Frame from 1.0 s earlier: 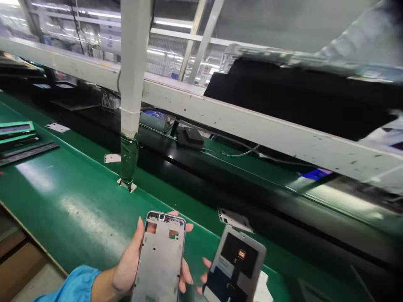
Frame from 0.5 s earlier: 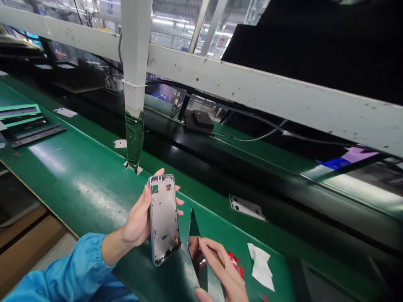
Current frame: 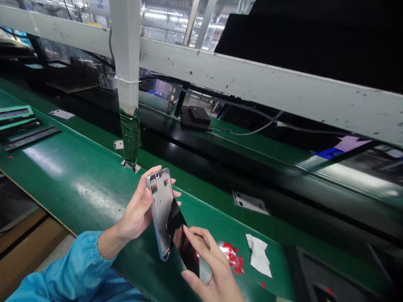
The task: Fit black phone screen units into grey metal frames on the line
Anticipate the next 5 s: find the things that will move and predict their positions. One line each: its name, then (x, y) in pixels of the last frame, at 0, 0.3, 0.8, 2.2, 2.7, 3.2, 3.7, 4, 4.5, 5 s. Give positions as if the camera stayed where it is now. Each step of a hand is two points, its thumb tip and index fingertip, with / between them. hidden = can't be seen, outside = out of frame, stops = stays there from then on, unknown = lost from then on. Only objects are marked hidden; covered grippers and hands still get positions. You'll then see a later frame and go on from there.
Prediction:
grey metal phone frame: (161, 211) (173, 224) (178, 226) (166, 234) (188, 272) (187, 230) (196, 221) (201, 221) (201, 218) (219, 264)
black phone screen unit: (183, 239) (190, 228) (188, 221) (177, 242) (205, 282) (207, 239) (214, 228) (219, 229) (221, 226) outside
left hand: (150, 188)/(161, 169) (170, 208)/(174, 184) (179, 212)/(183, 187) (164, 192)/(181, 196) (193, 223)/(216, 238) (196, 188)/(194, 190) (187, 171)/(197, 176) (186, 175)/(204, 181) (182, 169)/(199, 176) (234, 219)/(230, 231)
right hand: (182, 270)/(184, 228) (179, 253)/(191, 212) (177, 260)/(189, 213) (176, 241)/(194, 209) (219, 237)/(192, 250) (214, 243)/(188, 244) (216, 254)/(196, 272) (212, 256)/(194, 272) (210, 244)/(188, 267) (270, 263)/(215, 230)

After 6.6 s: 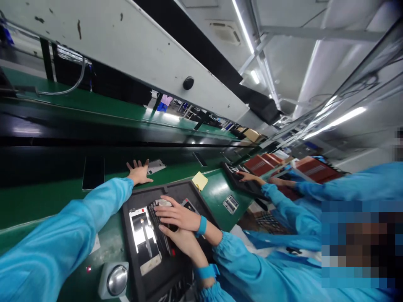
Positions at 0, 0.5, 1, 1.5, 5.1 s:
grey metal phone frame: (156, 166) (157, 165) (139, 152) (116, 150) outside
stack of phone screen units: (164, 226) (167, 225) (166, 226) (198, 234) outside
left hand: (153, 180)/(147, 160) (154, 171)/(153, 158) (127, 160)/(119, 142) (85, 158)/(79, 135) unknown
right hand: (167, 222)/(160, 223) (226, 208)/(215, 197) (218, 240)/(212, 228) (201, 241)/(185, 224) outside

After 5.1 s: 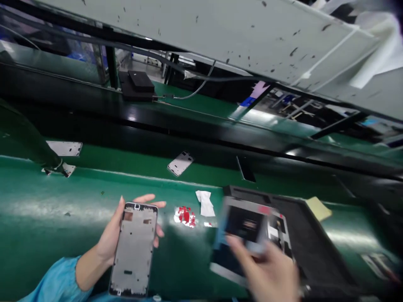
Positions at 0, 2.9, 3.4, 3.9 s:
grey metal phone frame: (134, 249) (97, 281) (110, 301) (119, 242)
black phone screen unit: hidden (129, 209) (164, 217) (204, 250)
stack of phone screen units: (242, 239) (281, 251) stops
left hand: (126, 197)/(153, 198) (77, 211)/(135, 201) (103, 220)/(156, 225) (93, 181)/(129, 180)

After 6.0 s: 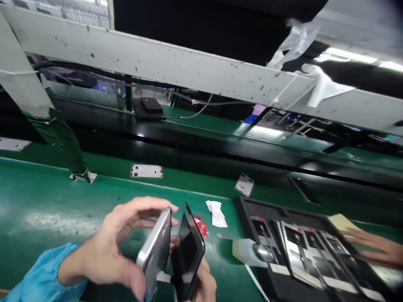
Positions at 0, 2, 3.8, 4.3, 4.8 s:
grey metal phone frame: (155, 254) (176, 239) (169, 260) (178, 210) (256, 171)
black phone screen unit: (188, 252) (191, 233) (166, 258) (169, 204) (241, 166)
left hand: outside/(169, 199) (179, 283)/(171, 189) (165, 202)/(184, 207) (159, 167)/(186, 173) (259, 144)/(259, 149)
right hand: (183, 288)/(173, 239) (154, 267)/(163, 229) unknown

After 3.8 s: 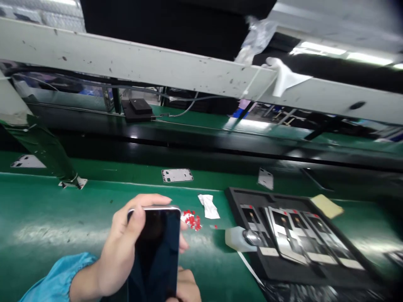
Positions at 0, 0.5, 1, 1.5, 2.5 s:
grey metal phone frame: (154, 256) (166, 207) (240, 163) (228, 165) hidden
black phone screen unit: (156, 256) (183, 212) (262, 163) (252, 164) (252, 164)
grey metal phone frame: (266, 178) (266, 178) (266, 178) (266, 178) (278, 168)
left hand: (142, 199)/(164, 203) (141, 167)/(168, 171) (239, 137)/(240, 143) (233, 150)/(223, 146) (295, 172)/(292, 157)

